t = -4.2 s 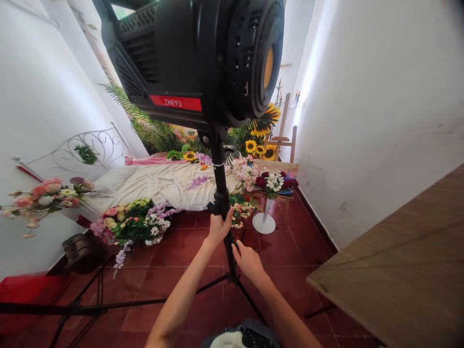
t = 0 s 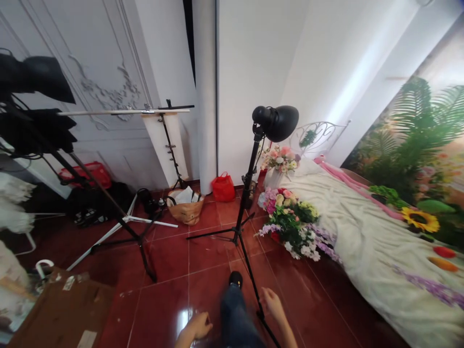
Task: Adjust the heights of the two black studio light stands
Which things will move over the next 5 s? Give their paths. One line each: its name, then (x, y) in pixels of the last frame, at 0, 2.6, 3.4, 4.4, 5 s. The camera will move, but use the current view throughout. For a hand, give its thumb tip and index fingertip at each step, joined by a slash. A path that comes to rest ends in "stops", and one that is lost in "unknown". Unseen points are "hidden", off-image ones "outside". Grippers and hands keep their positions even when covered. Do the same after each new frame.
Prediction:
black light stand with dome lamp: (249, 179) (253, 155) (252, 155) (253, 157) (263, 119)
left hand: (209, 327)/(210, 326) (250, 168)/(250, 167) (251, 168)/(250, 167) (249, 177)/(249, 175) (252, 173)/(250, 177)
right hand: (258, 285)/(260, 297) (252, 177)/(251, 181) unknown

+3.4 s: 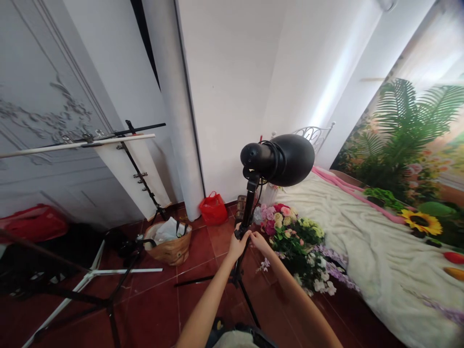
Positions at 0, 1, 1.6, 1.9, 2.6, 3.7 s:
black light stand with dome lamp: (249, 208) (248, 206) (258, 155) (253, 177) (255, 171) (252, 176)
left hand: (249, 231)/(247, 226) (247, 239)/(247, 233) (250, 231)/(249, 235) stops

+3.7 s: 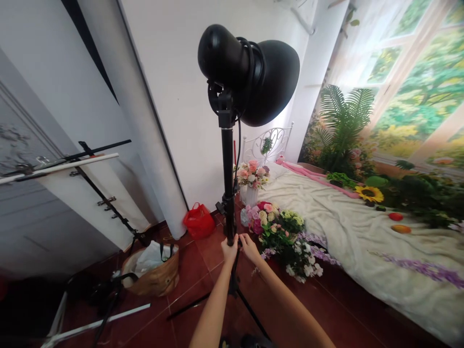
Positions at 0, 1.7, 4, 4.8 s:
left hand: (238, 236)/(238, 240) (237, 236)/(236, 239) (247, 283)/(243, 280) outside

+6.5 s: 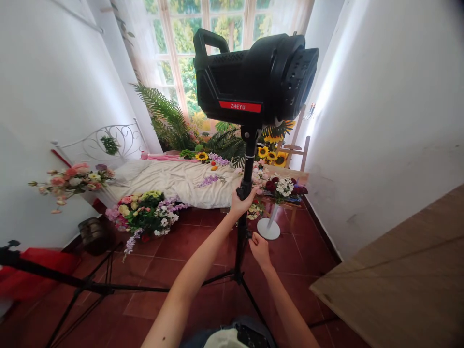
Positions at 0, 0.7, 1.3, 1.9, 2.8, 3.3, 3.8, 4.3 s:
black light stand with ZHEYU LED light: (248, 174) (243, 198) (244, 202) (245, 200) (250, 174) (247, 196) (246, 202) (245, 201)
left hand: (259, 190)/(252, 187) (254, 209)/(250, 207) (251, 220)/(249, 223) stops
right hand: (248, 237)/(256, 244) (258, 248)/(266, 257) (249, 233)/(253, 229) (247, 233)/(249, 238) (239, 196)/(243, 185) (239, 215)/(241, 206) (243, 225)/(251, 215) (246, 232)/(246, 242)

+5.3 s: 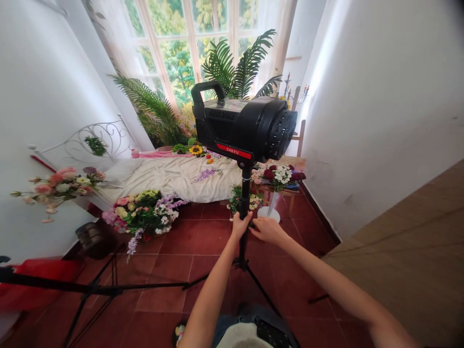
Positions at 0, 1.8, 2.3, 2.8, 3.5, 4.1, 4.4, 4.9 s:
black light stand with dome lamp: (40, 282) (40, 282) (40, 282) outside outside outside outside outside
left hand: (252, 213)/(250, 214) outside outside outside outside outside outside outside

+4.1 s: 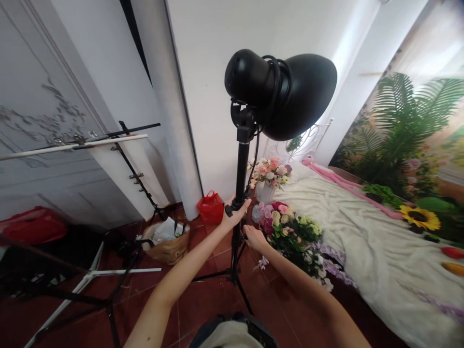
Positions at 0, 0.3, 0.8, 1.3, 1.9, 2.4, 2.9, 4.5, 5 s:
black light stand with dome lamp: (241, 184) (242, 184) (241, 184) (240, 194) (240, 189) (239, 207) stops
left hand: (249, 201)/(247, 204) (249, 202)/(246, 205) (248, 202)/(245, 205) (247, 212)/(244, 212) (249, 205)/(246, 206) (247, 221)/(244, 221) (246, 223)/(244, 222) stops
right hand: (247, 238)/(244, 232) (247, 235)/(245, 234) (245, 248)/(244, 237) (247, 239)/(242, 235) (248, 241)/(242, 231) (247, 237)/(243, 228) (247, 240)/(242, 229) (242, 232)/(244, 235) (244, 232)/(243, 237)

